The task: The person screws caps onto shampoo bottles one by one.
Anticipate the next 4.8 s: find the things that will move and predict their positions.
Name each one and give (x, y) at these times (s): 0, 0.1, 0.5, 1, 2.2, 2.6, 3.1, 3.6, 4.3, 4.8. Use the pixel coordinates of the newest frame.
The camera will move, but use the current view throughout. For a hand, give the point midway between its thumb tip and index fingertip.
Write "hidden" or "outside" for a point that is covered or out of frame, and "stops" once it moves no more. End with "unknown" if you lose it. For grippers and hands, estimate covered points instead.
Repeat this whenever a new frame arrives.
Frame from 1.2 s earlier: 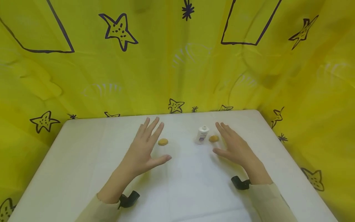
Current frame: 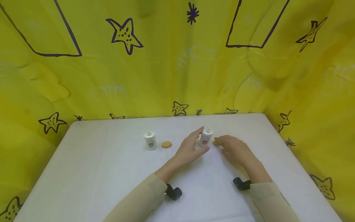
white shampoo bottle with purple label: (206, 138) (206, 138) (206, 137) (207, 137) (187, 147) (185, 149) (186, 154) (186, 157) stops
orange oval bottle cap: (216, 142) (216, 142) (215, 142) (217, 144) (200, 140) (193, 140) (188, 145) (190, 148) stops
left hand: (209, 137) (209, 136) (210, 135) (211, 137) (192, 146) (191, 149) (192, 155) stops
right hand: (222, 145) (222, 145) (221, 144) (219, 145) (205, 141) (198, 141) (192, 147) (194, 150) stops

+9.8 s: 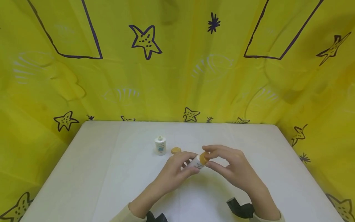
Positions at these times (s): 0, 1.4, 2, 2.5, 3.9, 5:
white shampoo bottle with purple label: (196, 164) (195, 168) (197, 175) (195, 171) (192, 166) (207, 161)
orange oval bottle cap: (204, 158) (203, 160) (205, 166) (205, 164) (202, 160) (209, 149)
left hand: (202, 165) (203, 169) (203, 175) (204, 171) (199, 167) (212, 156)
right hand: (209, 164) (209, 167) (209, 171) (207, 168) (200, 163) (213, 160)

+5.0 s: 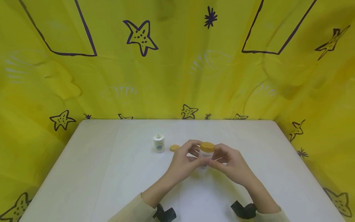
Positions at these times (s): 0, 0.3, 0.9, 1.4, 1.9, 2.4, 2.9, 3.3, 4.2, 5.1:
white shampoo bottle with purple label: (205, 158) (213, 155) (220, 152) (221, 151) stops
orange oval bottle cap: (207, 147) (217, 144) (224, 142) stops
left hand: (210, 153) (214, 151) (222, 147) (222, 148) (220, 148) (194, 151) (156, 142) (154, 139) (161, 143) (164, 144)
right hand: (212, 158) (219, 154) (226, 151) (226, 151) (227, 150) (229, 141) (195, 146) (181, 145) (173, 148) (178, 147)

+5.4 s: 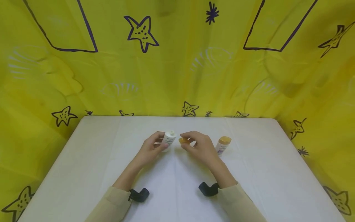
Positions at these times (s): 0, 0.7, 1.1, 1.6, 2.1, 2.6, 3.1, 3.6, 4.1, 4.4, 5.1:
white shampoo bottle with teal label: (168, 140) (173, 142) (176, 146) (179, 151) stops
orange oval bottle cap: (184, 141) (193, 139) (193, 140) (192, 142) (190, 143) (188, 144) (187, 142) (188, 145) (187, 145) stops
left hand: (171, 141) (176, 143) (179, 147) (183, 152) stops
right hand: (183, 141) (193, 139) (194, 141) (193, 142) (191, 143) (191, 147) stops

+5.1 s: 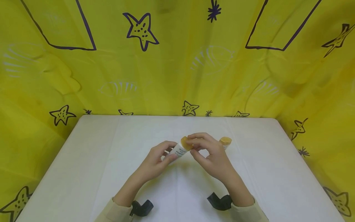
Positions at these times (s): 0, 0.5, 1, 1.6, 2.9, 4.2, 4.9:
white shampoo bottle with teal label: (177, 152) (179, 153) (179, 155) (177, 153) (179, 155) (179, 166) (179, 158)
orange oval bottle cap: (186, 144) (188, 146) (189, 148) (187, 146) (190, 149) (189, 158) (191, 151)
left hand: (181, 153) (183, 154) (184, 154) (181, 153) (184, 155) (184, 166) (185, 158)
right hand: (191, 148) (190, 148) (190, 148) (189, 148) (189, 150) (190, 161) (190, 153)

